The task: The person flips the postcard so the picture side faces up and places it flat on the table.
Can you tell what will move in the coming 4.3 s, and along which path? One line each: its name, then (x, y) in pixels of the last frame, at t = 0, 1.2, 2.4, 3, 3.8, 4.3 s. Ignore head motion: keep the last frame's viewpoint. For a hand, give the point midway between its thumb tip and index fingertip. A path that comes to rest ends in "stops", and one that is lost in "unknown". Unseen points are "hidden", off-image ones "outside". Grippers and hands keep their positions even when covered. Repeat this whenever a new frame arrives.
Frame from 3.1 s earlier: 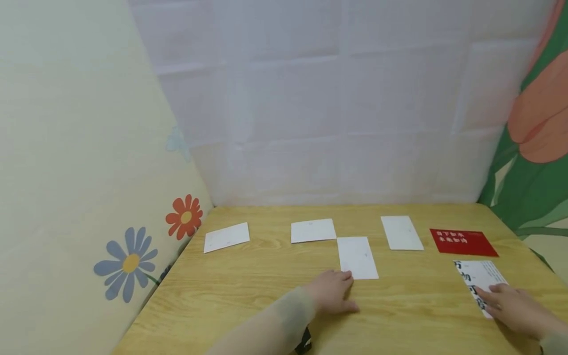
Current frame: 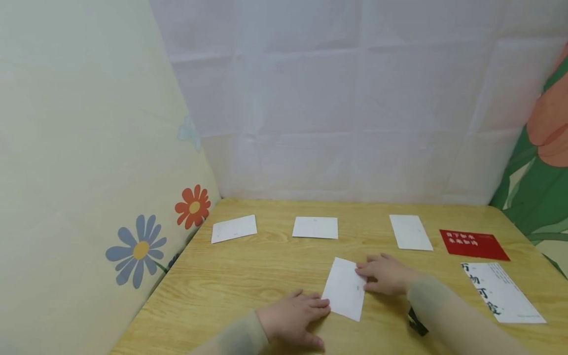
left hand: (310, 324) (306, 294) (305, 288) (308, 282) stops
right hand: (340, 276) (352, 304) (349, 287) (346, 281) stops

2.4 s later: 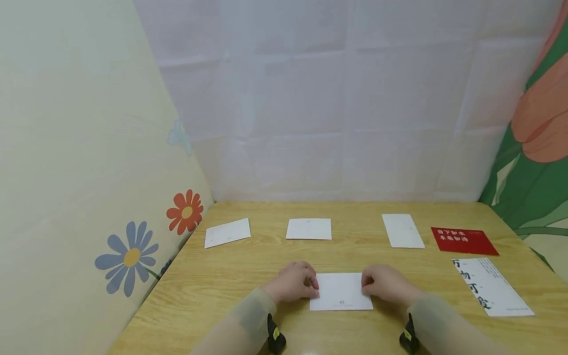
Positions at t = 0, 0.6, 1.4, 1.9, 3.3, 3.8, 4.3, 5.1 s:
teal postcard with white back: (341, 291) (340, 291) (341, 291) (340, 291) (341, 293) (341, 292) (342, 282) (342, 264)
left hand: (299, 290) (302, 284) (301, 283) (301, 284) (302, 281) (301, 274) (301, 264) (300, 259)
right hand: (343, 288) (340, 281) (340, 281) (339, 280) (339, 281) (343, 274) (344, 263) (346, 255)

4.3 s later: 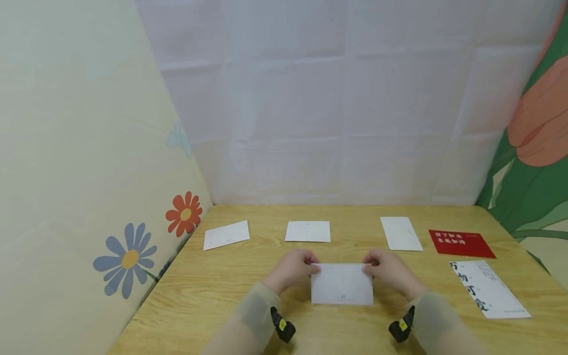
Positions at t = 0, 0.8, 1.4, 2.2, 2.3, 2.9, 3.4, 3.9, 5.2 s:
teal postcard with white back: (342, 284) (341, 266) (342, 274) (342, 280) (342, 281) (341, 287) (341, 290) (341, 289) (338, 298)
left hand: (301, 266) (300, 261) (300, 272) (299, 286) (299, 288) (300, 299) (300, 303) (302, 304) (311, 305)
right hand: (344, 265) (345, 257) (347, 272) (348, 287) (347, 288) (348, 301) (347, 305) (343, 301) (328, 336)

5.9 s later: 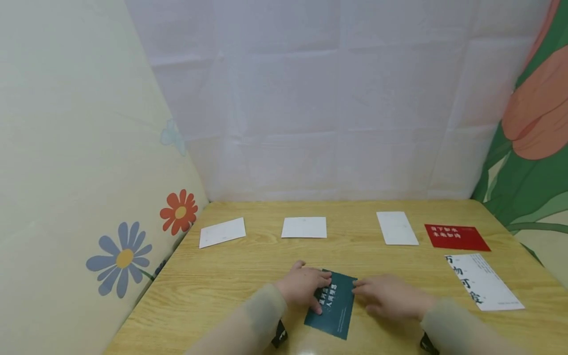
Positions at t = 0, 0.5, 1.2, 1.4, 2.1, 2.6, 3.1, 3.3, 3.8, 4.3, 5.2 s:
teal postcard with white back: (332, 303) (330, 304) (339, 291) (341, 288) (371, 279) (384, 276) (406, 274) (412, 274) (419, 275) stops
navy blue postcard with white back: (304, 227) (304, 227) (304, 227) (304, 227) (304, 227) (304, 227) (304, 227) (304, 227) (305, 227) (305, 227) (311, 247)
left hand: (309, 294) (310, 298) (311, 314) (312, 308) (320, 290) (295, 257) (291, 244) unknown
right hand: (337, 300) (336, 301) (340, 307) (338, 307) (348, 300) (362, 296) (382, 294) (388, 293) (394, 294) stops

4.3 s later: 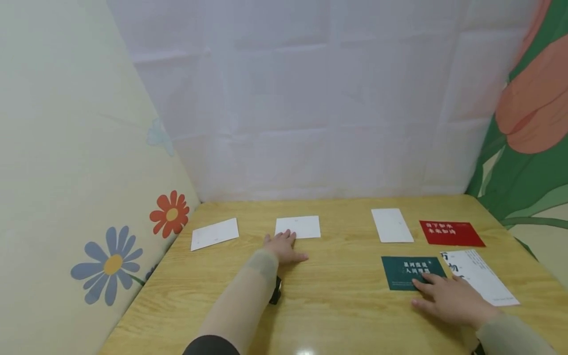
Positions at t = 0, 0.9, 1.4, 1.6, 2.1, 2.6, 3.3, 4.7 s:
navy blue postcard with white back: (298, 227) (305, 248) (309, 262) (314, 269) (317, 277) (317, 279) (318, 280) (320, 288)
left hand: (283, 242) (288, 265) (293, 281) (297, 290) (301, 301) (303, 304) (301, 297) (284, 278)
right hand: (389, 292) (389, 291) (387, 288) (386, 287) (349, 273) (321, 271) (321, 273) (323, 278)

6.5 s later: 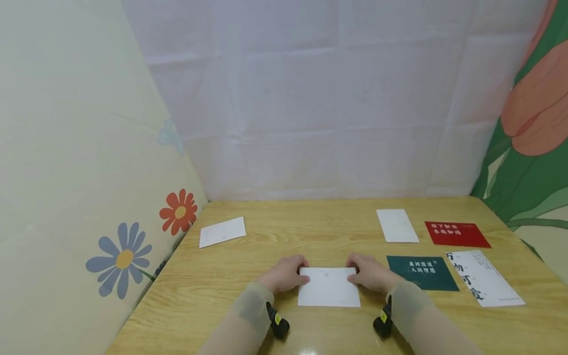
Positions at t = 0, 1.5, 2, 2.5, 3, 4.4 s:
navy blue postcard with white back: (328, 286) (335, 263) (336, 265) (336, 274) (336, 279) (336, 284)
left hand: (291, 272) (294, 251) (294, 263) (297, 279) (296, 289) (296, 297)
right hand: (327, 272) (337, 251) (341, 262) (341, 280) (341, 290) (343, 296)

